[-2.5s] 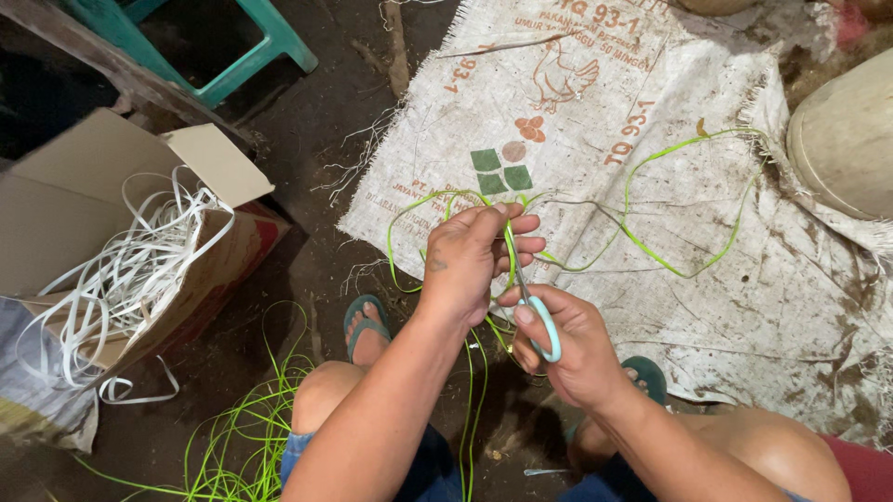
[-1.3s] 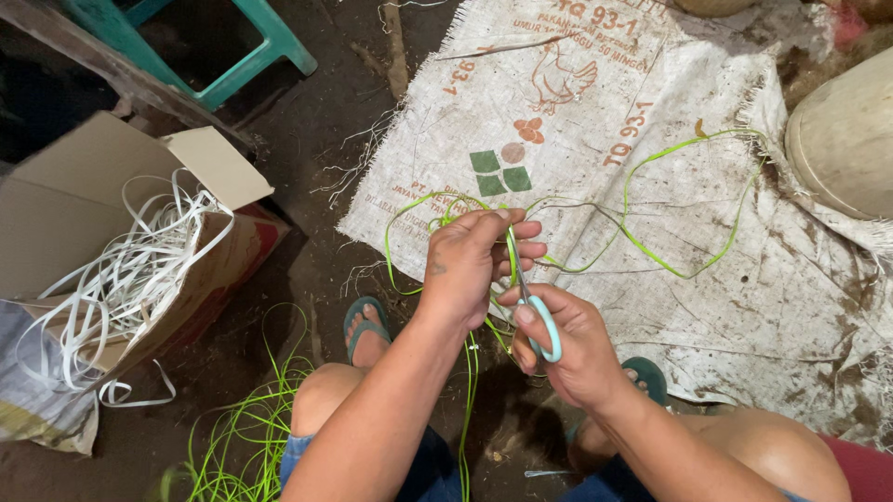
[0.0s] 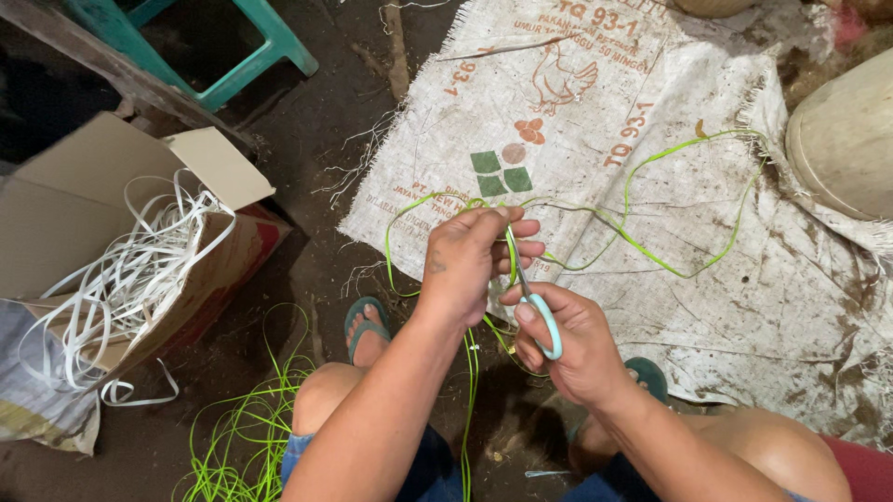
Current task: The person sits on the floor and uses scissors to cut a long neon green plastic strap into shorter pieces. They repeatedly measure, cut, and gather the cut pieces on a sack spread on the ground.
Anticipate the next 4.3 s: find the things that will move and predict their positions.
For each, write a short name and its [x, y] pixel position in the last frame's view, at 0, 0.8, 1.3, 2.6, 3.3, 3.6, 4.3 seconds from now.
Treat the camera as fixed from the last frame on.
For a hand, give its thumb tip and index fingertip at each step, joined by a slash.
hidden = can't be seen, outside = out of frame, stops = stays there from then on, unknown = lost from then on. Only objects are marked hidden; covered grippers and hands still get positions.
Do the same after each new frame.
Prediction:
scissors with light blue handles: [532, 304] [676, 146] hidden [799, 139] outside [800, 342] [746, 222]
long neon green plastic strap: [512, 254] [577, 233] [490, 117] [519, 195] [504, 241] [579, 290] [479, 124]
left hand: [500, 212]/[521, 214] [524, 293]/[532, 299] [238, 259]/[253, 252] [299, 196]/[310, 196] [468, 215]/[477, 214] [600, 347]/[589, 348] [327, 193]/[316, 183]
right hand: [522, 308]/[504, 303] [682, 116]/[652, 128] outside [771, 152]/[769, 118] outside [768, 358]/[779, 304] [721, 233]/[721, 201]

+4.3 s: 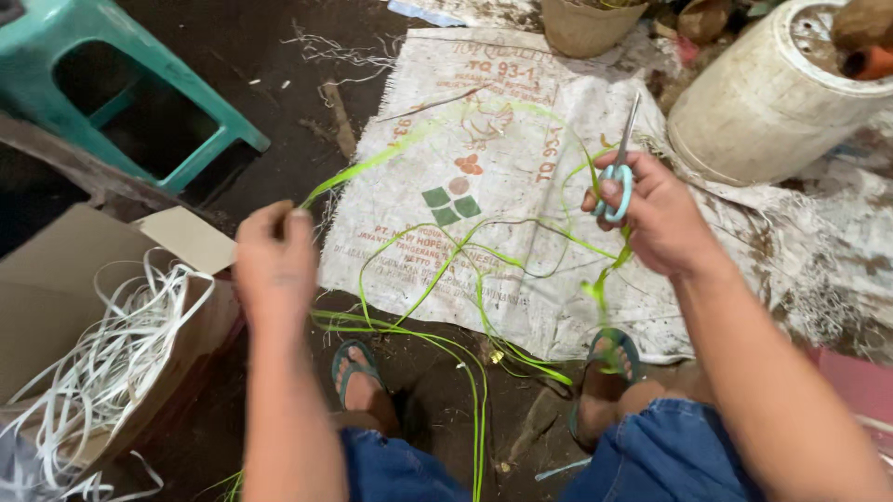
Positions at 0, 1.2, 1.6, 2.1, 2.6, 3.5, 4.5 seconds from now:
scissors with light blue handles: [618, 174] [525, 212] [738, 123] [716, 127] [698, 131] [562, 228] hidden
long neon green plastic strap: [412, 139] [478, 268] [524, 201] [528, 222] [366, 196] [440, 217] [469, 216]
left hand: [294, 218]/[283, 214] [442, 218]/[448, 202] [326, 222]/[331, 230] [185, 271]/[188, 272] [411, 193]/[414, 172] [478, 215]/[492, 202] [496, 226]/[499, 227]
right hand: [604, 185]/[599, 165] [514, 213]/[507, 202] [731, 104]/[730, 109] [785, 135]/[796, 136] [680, 136]/[714, 105] [548, 206]/[520, 197] [503, 256]/[494, 261]

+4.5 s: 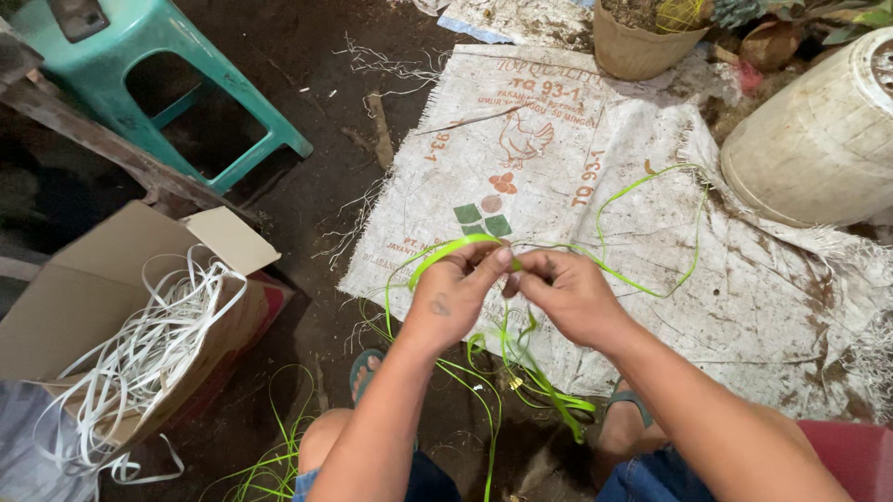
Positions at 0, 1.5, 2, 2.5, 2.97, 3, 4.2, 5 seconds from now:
scissors with light blue handles: hidden [578, 304] [557, 325] hidden hidden hidden hidden [730, 291]
long neon green plastic strap: [481, 241] [500, 237] [505, 303] [471, 269] [482, 275] [481, 273] [472, 238] [479, 254]
left hand: [506, 254]/[511, 254] [439, 226]/[456, 221] [515, 238]/[527, 226] [463, 289]/[450, 293] [517, 292]/[488, 284] [517, 289]/[487, 281] [463, 216]/[468, 230] [465, 247]/[462, 250]
right hand: [513, 285]/[505, 288] [519, 255]/[512, 256] [511, 259]/[506, 252] [579, 200]/[570, 198] [526, 257]/[516, 237] [525, 259]/[513, 239] [512, 241]/[507, 239] [675, 225]/[654, 205]

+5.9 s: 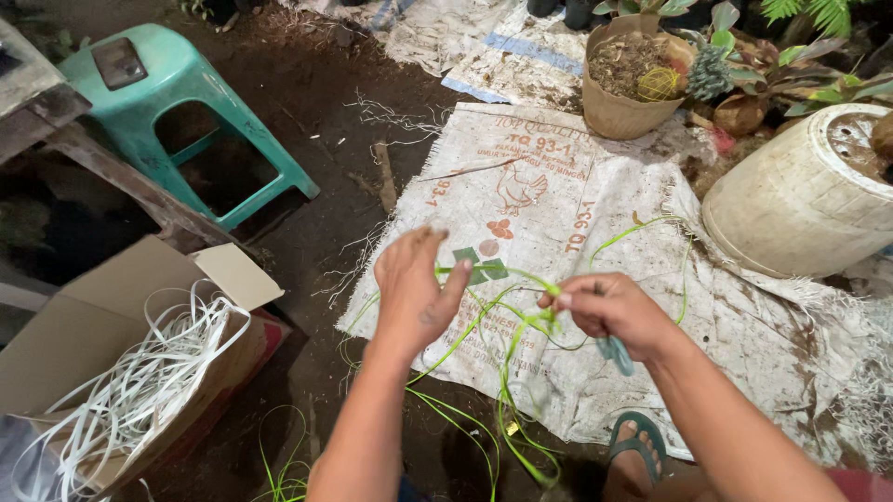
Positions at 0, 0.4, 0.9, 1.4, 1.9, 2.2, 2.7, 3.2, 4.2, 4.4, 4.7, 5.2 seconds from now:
scissors with light blue handles: [613, 346] [575, 362] [597, 375] [594, 376] [591, 376] [588, 371] [582, 340] [577, 312] [596, 365] [604, 358] [655, 344] [732, 322]
long neon green plastic strap: [544, 290] [536, 286] [502, 307] [434, 259] [510, 296] [515, 297] [512, 295] [458, 283] [513, 311] [505, 304] [472, 276] [351, 262]
left hand: [461, 263]/[448, 254] [522, 279]/[540, 287] [479, 273]/[483, 283] [415, 245]/[426, 253] [497, 274]/[504, 271] [500, 277]/[508, 273] [506, 280]/[510, 297] [341, 244]/[357, 242] [500, 287]/[511, 296] [461, 270]/[477, 286] [370, 248]/[401, 255] [311, 242]/[343, 248]
right hand: [562, 300]/[547, 306] [552, 286]/[539, 310] [528, 325]/[522, 321] [528, 379]/[514, 357] [532, 326]/[504, 332] [540, 315]/[514, 302] [526, 321]/[529, 314] [542, 323]/[543, 326] [541, 305]/[525, 313] [540, 307]/[536, 308] [580, 289]/[581, 285] [705, 237]/[708, 231]

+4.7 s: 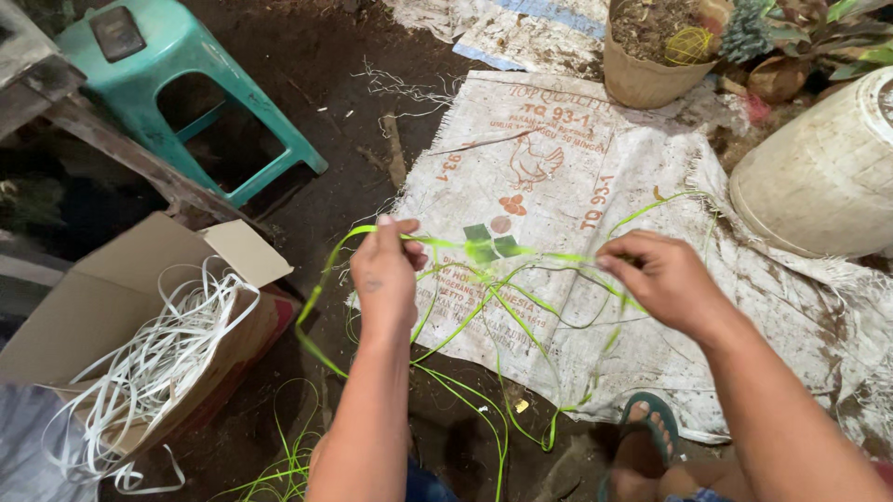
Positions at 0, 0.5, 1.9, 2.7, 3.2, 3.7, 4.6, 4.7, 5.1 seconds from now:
scissors with light blue handles: [682, 323] [768, 302] [701, 288] [650, 330] [659, 365] [624, 360] [596, 305] [582, 310] hidden
long neon green plastic strap: [488, 250] [363, 233] [543, 232] [530, 286] [510, 289] [524, 271] [523, 301] [509, 297] [510, 269]
left hand: [383, 219]/[416, 227] [322, 212]/[356, 219] [361, 219]/[393, 227] [534, 269]/[546, 286] [463, 237]/[485, 254] [489, 245]/[513, 241] [503, 259]/[500, 290] [473, 244]/[483, 268] [485, 245]/[492, 272]
right hand: [603, 265]/[604, 260] [744, 210]/[748, 204] [735, 206]/[721, 205] [625, 250]/[597, 248] [554, 335]/[545, 336] [567, 299]/[551, 307] [546, 332]/[532, 323] [543, 343]/[527, 334] [581, 274]/[569, 266]

